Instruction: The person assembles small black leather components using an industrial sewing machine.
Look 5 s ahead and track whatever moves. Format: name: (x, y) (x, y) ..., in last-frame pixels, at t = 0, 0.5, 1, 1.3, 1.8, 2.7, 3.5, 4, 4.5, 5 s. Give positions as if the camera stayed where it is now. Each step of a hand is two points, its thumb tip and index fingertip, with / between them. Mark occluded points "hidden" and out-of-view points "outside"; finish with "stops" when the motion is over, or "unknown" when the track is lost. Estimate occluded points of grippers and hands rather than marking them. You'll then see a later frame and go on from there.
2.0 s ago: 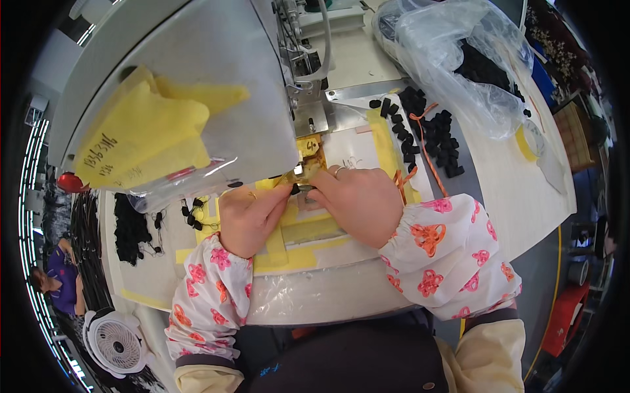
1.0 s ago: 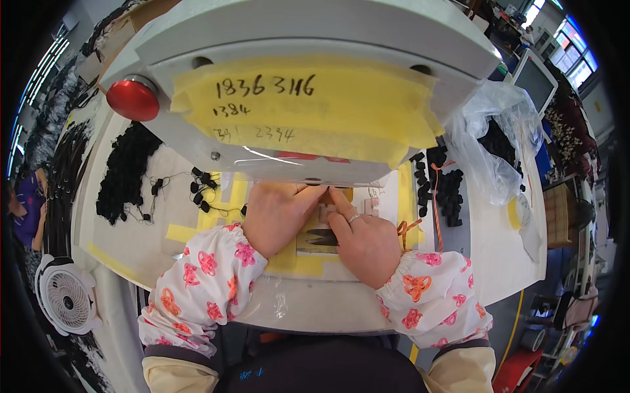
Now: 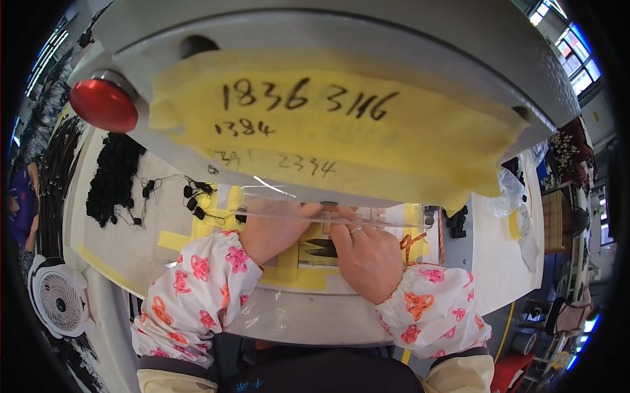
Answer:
thread snips with orange cord: (323, 248) (324, 251) (318, 250) (322, 250) (358, 223) (386, 185) (356, 216) (359, 214) (354, 203) (337, 211)
small black leather loop: hidden hidden hidden hidden (279, 202) (230, 208) stops
small black leather loop: hidden hidden hidden hidden hidden hidden (335, 211) (334, 215) (317, 202) (322, 205)
left hand: (309, 209)/(313, 204) (310, 204)/(313, 197) (305, 207)/(313, 199) (304, 206)/(307, 200) (269, 210)/(259, 213) (314, 195)/(314, 190) (326, 219)/(334, 204) (320, 220)/(330, 209) (310, 205)/(318, 194) (310, 205)/(321, 196)
right hand: (343, 236)/(344, 232) (342, 242)/(344, 234) (336, 242)/(338, 234) (339, 241)/(342, 234) (376, 223)/(372, 207) (388, 185)/(392, 175) (341, 219)/(347, 208) (341, 216)/(348, 212) (350, 210)/(358, 198) (345, 218)/(350, 214)

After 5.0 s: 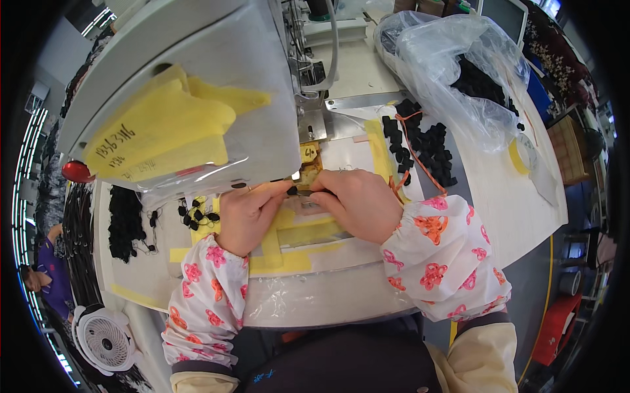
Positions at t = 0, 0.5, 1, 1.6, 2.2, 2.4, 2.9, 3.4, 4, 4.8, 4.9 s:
thread snips with orange cord: (308, 193) (300, 189) (304, 182) (310, 227) (313, 225) (309, 226) (308, 230) (306, 231) (314, 219) (338, 186) (340, 185)
small black leather loop: (292, 191) (295, 187) (298, 183) (298, 178) hidden hidden hidden hidden hidden (220, 221) (220, 221)
left hand: (282, 193)/(288, 182) (281, 192)/(285, 186) (286, 194)/(287, 185) (293, 188)/(295, 179) (291, 187)/(288, 182) (289, 189)/(287, 187) (288, 193)/(292, 185) (286, 187)/(285, 185) (277, 186)/(273, 179) (295, 207)/(300, 193) (298, 207)/(303, 193)
right hand: (316, 197)/(322, 192) (310, 196)/(316, 183) (324, 188)/(322, 177) (328, 218)/(309, 195) (329, 213)/(309, 194) (326, 214)/(310, 194) (324, 217)/(312, 194) (321, 214)/(311, 197) (322, 212)/(307, 190) (309, 210)/(313, 201) (311, 204)/(315, 196)

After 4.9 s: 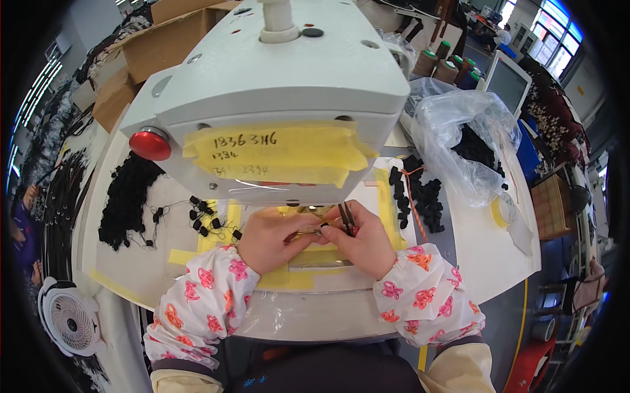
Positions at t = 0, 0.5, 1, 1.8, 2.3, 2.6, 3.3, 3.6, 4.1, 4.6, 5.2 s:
thread snips with orange cord: (346, 219) (334, 221) (315, 220) (318, 211) (313, 257) (311, 256) (307, 258) (305, 258) (304, 258) (313, 248) (393, 172)
small black leather loop: (324, 226) (309, 223) (305, 216) (312, 210) (310, 211) (309, 212) hidden hidden hidden (303, 211) (290, 216)
left hand: (307, 233)/(314, 221) (299, 226)/(306, 217) (292, 218)/(299, 208) (297, 218)/(303, 212) (300, 224)/(306, 210) (296, 218)/(302, 206) (294, 219)/(296, 215) (290, 220)/(294, 215) (297, 210)/(292, 203) (303, 221)/(290, 223) (286, 225)/(287, 206)
right hand: (320, 232)/(323, 226) (320, 228)/(318, 227) (327, 227)/(323, 217) (334, 218)/(334, 207) (327, 247)/(319, 227) (322, 241)/(317, 222) (323, 243)/(318, 225) (320, 243)/(318, 225) (319, 243)/(316, 225) (327, 239)/(321, 220) (396, 179)/(401, 167)

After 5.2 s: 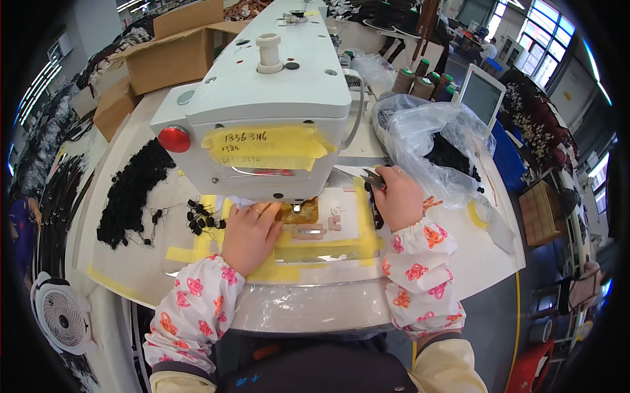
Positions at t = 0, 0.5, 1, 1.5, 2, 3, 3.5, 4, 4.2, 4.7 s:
thread snips with orange cord: (375, 180) (467, 185) (572, 174) (585, 200) (444, 189) (437, 185) (438, 182) (454, 178) (441, 186) (449, 177)
handful of black leather loops: (397, 202) (397, 202) (412, 205) (411, 203) (420, 206) (429, 213) (425, 210) hidden hidden hidden
left hand: (277, 226)/(278, 209) (387, 234)/(377, 178) (401, 226)/(403, 172) (406, 223)/(405, 173) (426, 203)/(418, 169) (416, 229)/(421, 207) (409, 215)/(415, 204) (452, 131)/(450, 116) (445, 174)/(442, 161) (431, 226)/(426, 182)
right hand: (377, 187)/(382, 175) (456, 181)/(460, 171) (589, 157)/(556, 136) (576, 183)/(561, 175) (433, 194)/(441, 168) (427, 184)/(434, 179) (431, 180)/(435, 176) (444, 173)/(444, 168) (430, 189)/(439, 171) (443, 177)/(447, 173)

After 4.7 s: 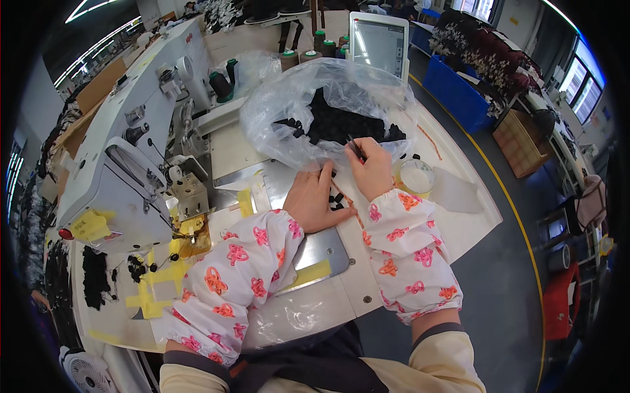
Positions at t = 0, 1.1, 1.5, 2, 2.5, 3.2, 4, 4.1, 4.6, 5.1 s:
thread snips with orange cord: (356, 150) (423, 149) (428, 148) (441, 136) (422, 144) (370, 88) (360, 64) (359, 61) (353, 49) (322, 44)
clear plastic bag of black pieces: (330, 116) (336, 117) (336, 117) (341, 118) (340, 130) (314, 125) (299, 155) (300, 157) (297, 142) (277, 142)
left hand: (351, 212)/(330, 166) (362, 184)/(354, 177) (379, 186)/(374, 178) (360, 163)/(353, 139) (343, 183)/(345, 169) (300, 195)/(295, 189) (292, 232)/(283, 232) (293, 233)/(283, 230) (279, 197)/(277, 169) (277, 198)/(276, 151)
right hand: (348, 153)/(353, 147) (414, 158)/(421, 156) (411, 160)/(420, 162) (420, 152)/(425, 155) (408, 156)/(416, 150) (341, 100)/(346, 100) (335, 120)/(359, 76) (336, 122)/(355, 89) (332, 58)/(334, 56) (303, 55)/(309, 50)

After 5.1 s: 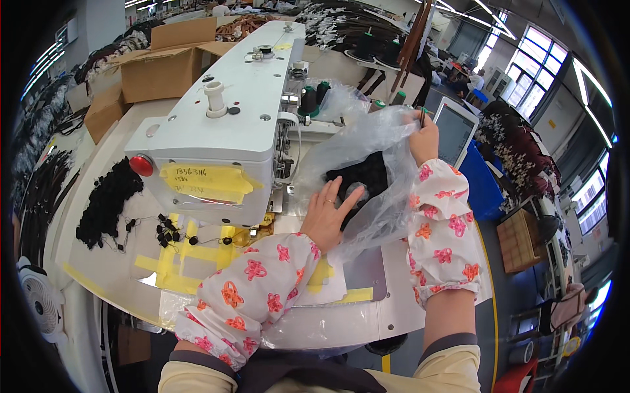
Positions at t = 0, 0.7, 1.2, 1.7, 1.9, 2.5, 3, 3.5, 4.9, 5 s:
thread snips with orange cord: (422, 118) (402, 242) (370, 281) (329, 236) (354, 229) (299, 236) (290, 239) (283, 241) (272, 250) (261, 250)
small black leather loop: hidden hidden hidden hidden hidden hidden (271, 247) (264, 248) (247, 244) (248, 245)
clear plastic bag of black pieces: (361, 179) (379, 203) stops
left hand: (336, 223)/(360, 187) (347, 217)/(361, 191) (288, 256)/(303, 244) (191, 232)/(196, 221) (205, 232)/(207, 220) (250, 234)/(246, 228) (258, 251)/(257, 244) (256, 252)/(262, 243) (239, 246)/(247, 238) (240, 245)/(248, 237)
right hand: (406, 120)/(410, 117) (396, 242)/(398, 228) (367, 281)/(365, 268) (331, 241)/(332, 231) (343, 233)/(346, 225) (289, 244)/(296, 236) (272, 246)/(275, 245) (266, 250)/(271, 248) (267, 247)/(269, 251) (265, 252)/(268, 254)

